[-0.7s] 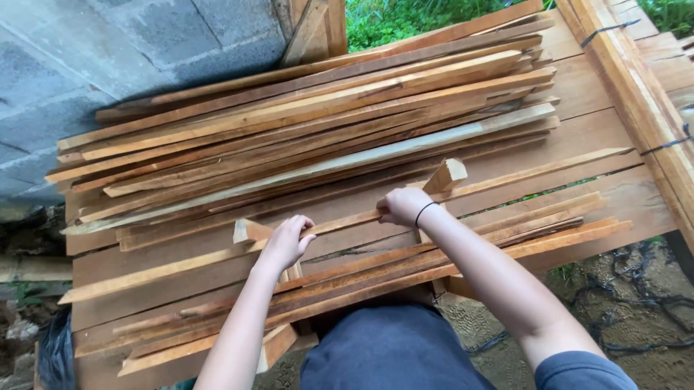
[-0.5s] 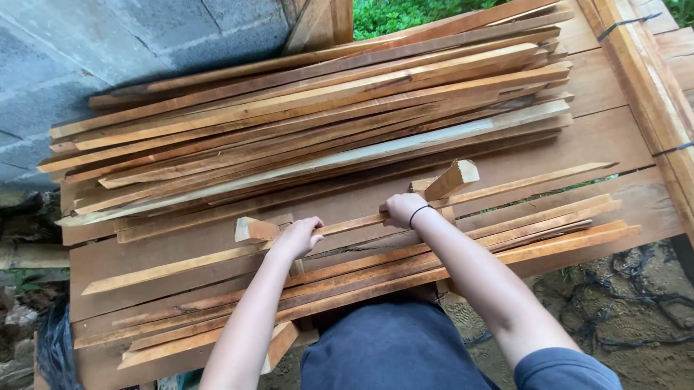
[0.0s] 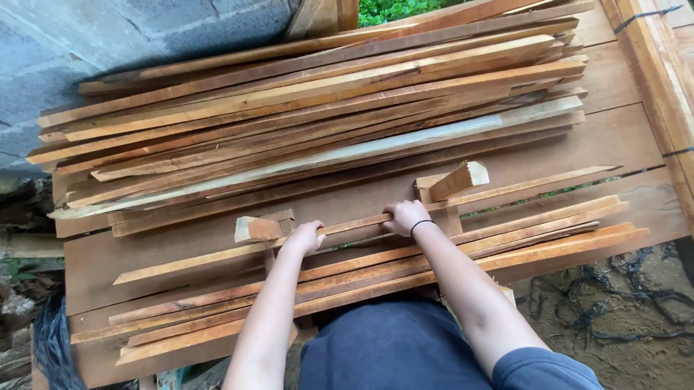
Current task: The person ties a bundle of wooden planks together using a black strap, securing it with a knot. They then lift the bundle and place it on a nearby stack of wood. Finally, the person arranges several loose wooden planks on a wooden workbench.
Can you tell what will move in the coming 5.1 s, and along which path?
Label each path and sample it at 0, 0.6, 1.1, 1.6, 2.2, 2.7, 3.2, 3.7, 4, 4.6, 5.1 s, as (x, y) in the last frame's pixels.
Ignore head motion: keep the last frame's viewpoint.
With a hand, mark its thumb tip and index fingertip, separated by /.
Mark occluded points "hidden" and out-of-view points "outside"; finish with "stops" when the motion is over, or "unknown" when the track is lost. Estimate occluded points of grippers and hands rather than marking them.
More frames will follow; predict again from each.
long thin wooden plank with pointed ends: (357, 224) (363, 236) (365, 240) (367, 243) (367, 250) (369, 255) (369, 261) (371, 265) (371, 269) (371, 281) (368, 277)
left hand: (323, 237)/(322, 229) (340, 242)/(327, 236) (345, 246)/(327, 243) (333, 245)/(326, 245) (339, 253)/(324, 245) (335, 257)/(327, 255) (338, 262)/(335, 260) (340, 267)/(334, 258) (338, 267)/(332, 266) (343, 278)/(340, 278) (342, 271)/(334, 281)
right hand: (384, 224)/(386, 215) (380, 234)/(387, 217) (382, 241)/(395, 226) (388, 230)/(394, 226) (389, 240)/(398, 232) (391, 242)/(397, 234) (395, 243)/(400, 244) (397, 250)/(398, 244) (399, 255)/(398, 249) (395, 265)/(399, 261) (389, 266)/(402, 265)

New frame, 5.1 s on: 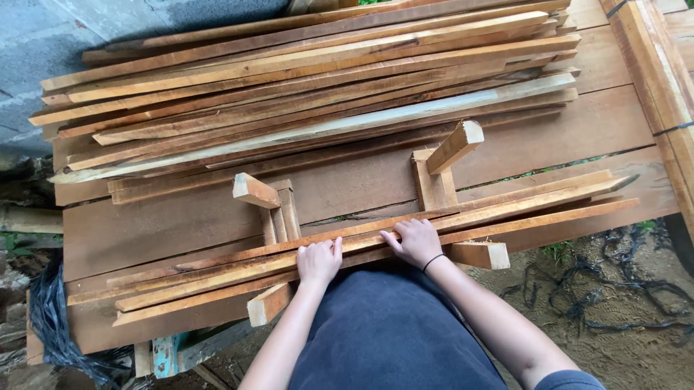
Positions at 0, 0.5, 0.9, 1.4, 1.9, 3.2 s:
left hand: (338, 240)/(331, 252) (341, 245)/(334, 248) (343, 254)/(336, 246) (345, 264)/(338, 251) (350, 258)/(337, 246) (306, 100)/(300, 90)
right hand: (386, 233)/(398, 234) (380, 236)/(393, 233) (380, 246)/(389, 231) (380, 255)/(385, 239) (382, 248)/(386, 233) (365, 92)/(374, 70)

